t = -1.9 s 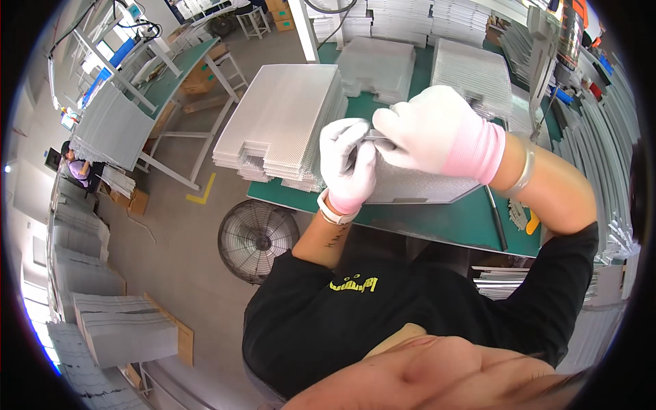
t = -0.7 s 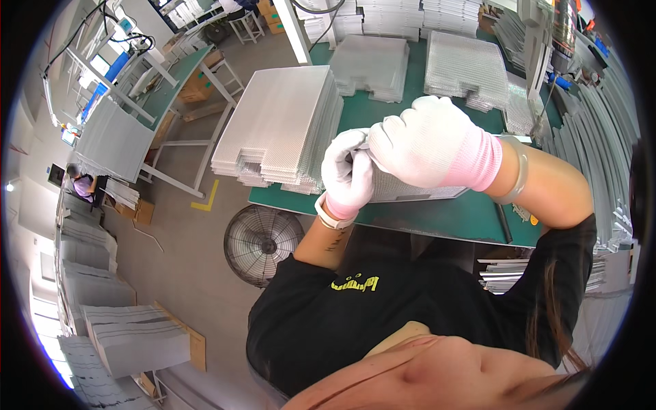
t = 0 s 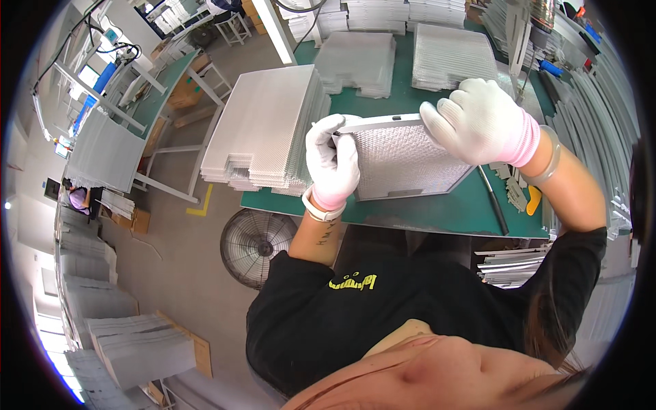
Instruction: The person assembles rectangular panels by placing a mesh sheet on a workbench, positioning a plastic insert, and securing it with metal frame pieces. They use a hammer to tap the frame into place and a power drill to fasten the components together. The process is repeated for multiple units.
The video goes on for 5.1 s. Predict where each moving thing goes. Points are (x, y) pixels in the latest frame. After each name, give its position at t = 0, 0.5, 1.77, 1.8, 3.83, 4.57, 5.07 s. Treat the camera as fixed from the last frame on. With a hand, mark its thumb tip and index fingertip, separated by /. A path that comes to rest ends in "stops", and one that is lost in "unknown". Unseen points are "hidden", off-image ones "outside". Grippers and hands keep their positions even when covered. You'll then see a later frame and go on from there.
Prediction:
metal-framed mesh filter panel: (405, 156) (402, 159) (410, 141) (410, 141) (419, 124) stops
black-handled hammer: (492, 198) (492, 198) (500, 190) (510, 196) (502, 191) stops
power drill with screw feeder: (531, 26) (531, 26) (531, 26) (531, 26) hidden hidden (531, 79)
left hand: (346, 138)/(336, 118) (348, 141)/(337, 125) (474, 150)/(478, 141) (474, 151)/(478, 141) (506, 143)/(492, 140) (505, 149)/(494, 145) (498, 153)/(498, 149)
right hand: (445, 125)/(443, 114) (399, 135)/(411, 117) (478, 214)/(476, 200) (484, 216)/(483, 202) unknown

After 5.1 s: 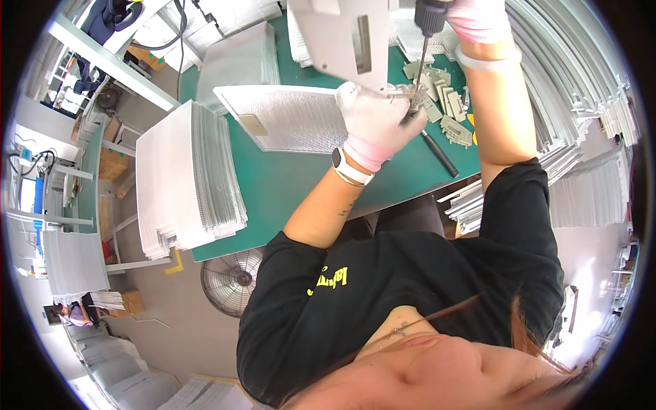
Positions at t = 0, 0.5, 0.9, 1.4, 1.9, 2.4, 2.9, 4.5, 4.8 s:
metal-framed mesh filter panel: (305, 119) (291, 138) (304, 134) (321, 188) (344, 194) (399, 219) (402, 217) (417, 181) hidden
power drill with screw feeder: (374, 31) (343, 53) (343, 52) (361, 42) (385, 42) (380, 99) (356, 112) outside outside
left hand: (413, 106)/(411, 102) (411, 115)/(404, 115) (412, 111)/(405, 105) (335, 263)/(330, 258) (299, 165)/(291, 161) (387, 211)/(386, 193) (391, 212)/(387, 194) (330, 191)/(340, 191) (200, 207)/(172, 204)

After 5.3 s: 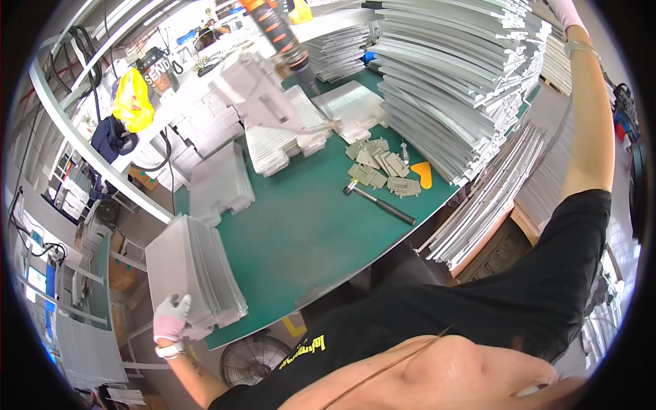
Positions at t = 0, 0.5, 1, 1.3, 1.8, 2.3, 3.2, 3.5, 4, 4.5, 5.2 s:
notched mesh sheet: (172, 275) (228, 231) (310, 247) (309, 248) (309, 248) (307, 248) (307, 248) hidden hidden hidden hidden
notched mesh sheet: (218, 180) (218, 180) (218, 180) (213, 176) (209, 177) (252, 207) (300, 239) (305, 246) (309, 247) stops
left hand: (188, 298)/(172, 295) (267, 319)/(242, 295) (256, 193)/(243, 196) (242, 187)/(227, 192) (176, 157)/(179, 173) (272, 282)/(243, 255) (298, 279)/(266, 268) (298, 280)/(275, 268) (301, 281)/(284, 273) (296, 271)/(281, 255) (264, 139)/(246, 143)
right hand: outside (507, 85)/(509, 62) (341, 243)/(324, 234) (340, 243)/(324, 235) (340, 244)/(324, 234) (336, 239)/(317, 220) (347, 234)/(349, 197) (342, 235)/(342, 201) (342, 237)/(342, 215) (314, 121)/(326, 113) (296, 103)/(294, 86)

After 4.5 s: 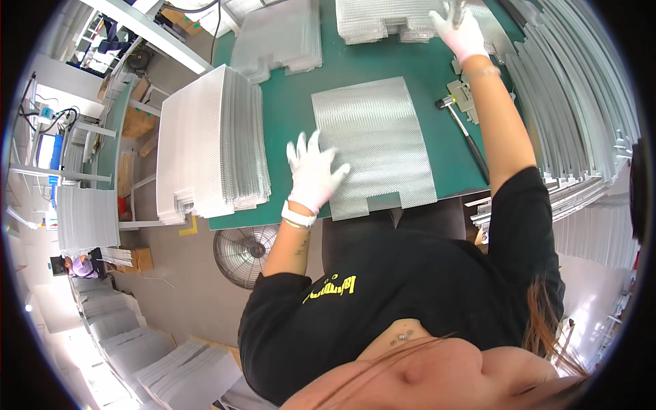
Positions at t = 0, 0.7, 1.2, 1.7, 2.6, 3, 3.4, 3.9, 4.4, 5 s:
notched mesh sheet: (387, 12) outside (370, 36) (368, 140) (365, 142) (369, 150) stops
notched mesh sheet: (277, 36) (277, 36) (277, 36) (277, 36) (277, 36) (277, 36) (277, 36) (277, 36) (260, 39) (256, 34)
left hand: (343, 167)/(332, 141) (361, 2)/outside (333, 83)/(313, 58) (350, 194)/(315, 165) (350, 195)/(322, 167) (350, 198)/(343, 167) (375, 256)/(383, 247) (335, 212)/(328, 192) (353, 199)/(340, 172) (355, 197)/(343, 170)
right hand: (434, 11)/(448, 10) outside (453, 59)/(450, 24) (419, 182)/(423, 156) (417, 185)/(419, 163) (498, 103)/(505, 85) (509, 103)/(507, 87) (402, 86)/(398, 70) (300, 50)/(314, 37) (287, 25)/(296, 14)

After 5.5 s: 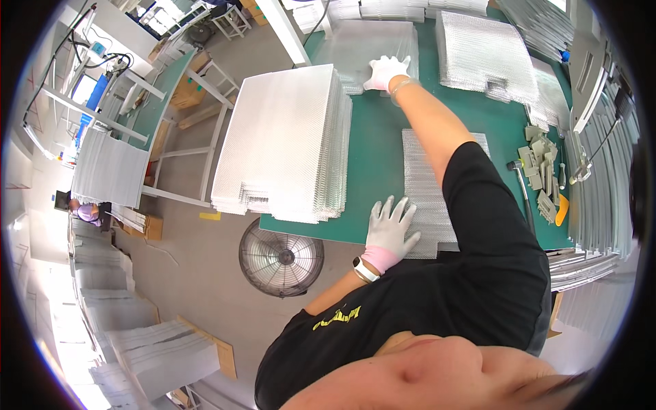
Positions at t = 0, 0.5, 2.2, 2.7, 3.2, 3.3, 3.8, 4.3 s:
notched mesh sheet: (364, 51) (376, 26) (443, 192) (440, 191) (443, 176) stops
left hand: (417, 233)/(411, 204) (416, 231)/(411, 205) (414, 206)/(404, 176) (413, 208)/(401, 178) (406, 193)/(401, 164) stops
right hand: (372, 84)/(376, 69) (404, 7)/outside (474, 222)/(491, 193) (472, 222)/(485, 197) (526, 109)/(535, 113) (524, 103)/(533, 106) (530, 107)/(536, 110) (556, 74)/(558, 73)

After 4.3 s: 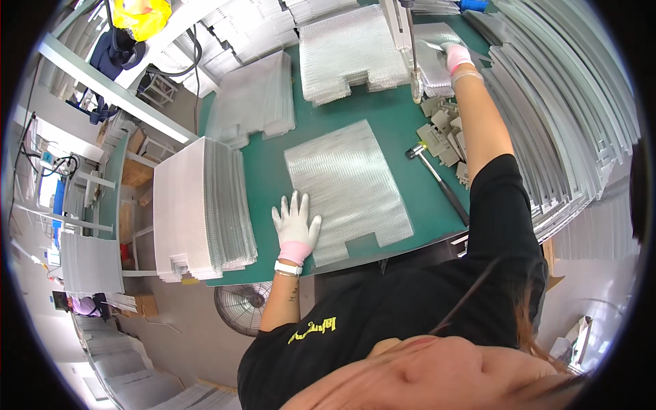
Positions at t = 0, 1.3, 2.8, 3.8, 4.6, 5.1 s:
notched mesh sheet: (439, 53) (336, 184) (352, 206) stops
gray plastic insert: hidden hidden (474, 142) (364, 275) (381, 266) (378, 268)
left hand: (318, 219)/(304, 194) (323, 235)/(293, 216) (339, 249)/(318, 225) (323, 266)/(324, 268) (347, 265)/(355, 258) (350, 265)/(356, 265)
right hand: (448, 29)/(452, 27) (409, 214)/(415, 171) (471, 139)/(475, 131) (368, 281)/(370, 270) (388, 264)/(375, 262) (379, 268)/(376, 269)

